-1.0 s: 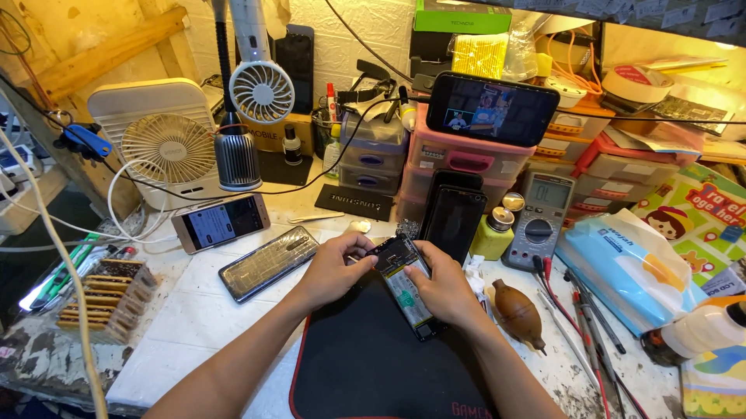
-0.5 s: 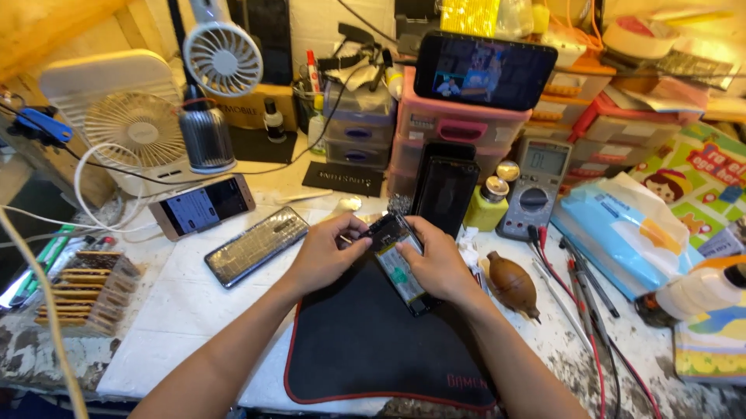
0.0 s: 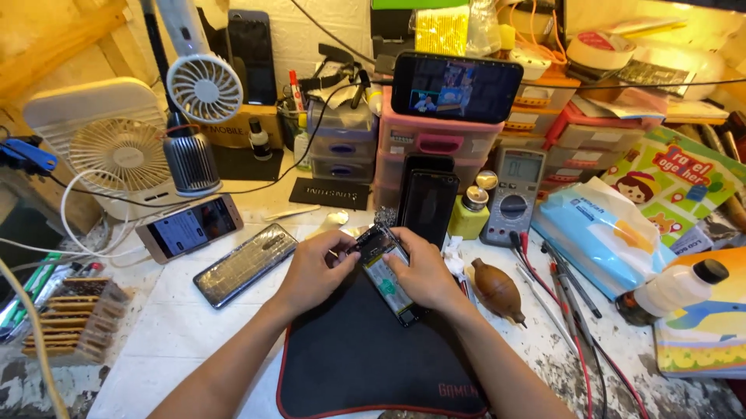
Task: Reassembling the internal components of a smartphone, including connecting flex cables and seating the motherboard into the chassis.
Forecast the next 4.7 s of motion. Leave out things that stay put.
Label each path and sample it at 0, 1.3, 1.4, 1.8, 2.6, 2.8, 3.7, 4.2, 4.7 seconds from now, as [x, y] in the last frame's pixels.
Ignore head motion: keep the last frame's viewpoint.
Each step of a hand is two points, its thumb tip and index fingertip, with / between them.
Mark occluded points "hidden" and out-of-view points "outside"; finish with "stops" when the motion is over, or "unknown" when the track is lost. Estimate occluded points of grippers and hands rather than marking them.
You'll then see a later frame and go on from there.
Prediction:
small dark motherboard cover plate: [343, 250] [344, 251] [344, 251] [342, 249] [368, 242] stops
left hand: [356, 257]/[356, 247] [356, 253]/[361, 240] [356, 252]/[359, 240] [355, 251]/[358, 241] [359, 250]/[355, 225] [359, 258]/[358, 238] [357, 250]/[365, 245] [352, 248]/[365, 243] [354, 250]/[364, 231]
right hand: [386, 255]/[375, 232] [384, 256]/[374, 231] [382, 254]/[375, 230] [384, 256]/[374, 230] [380, 243]/[373, 240] stops

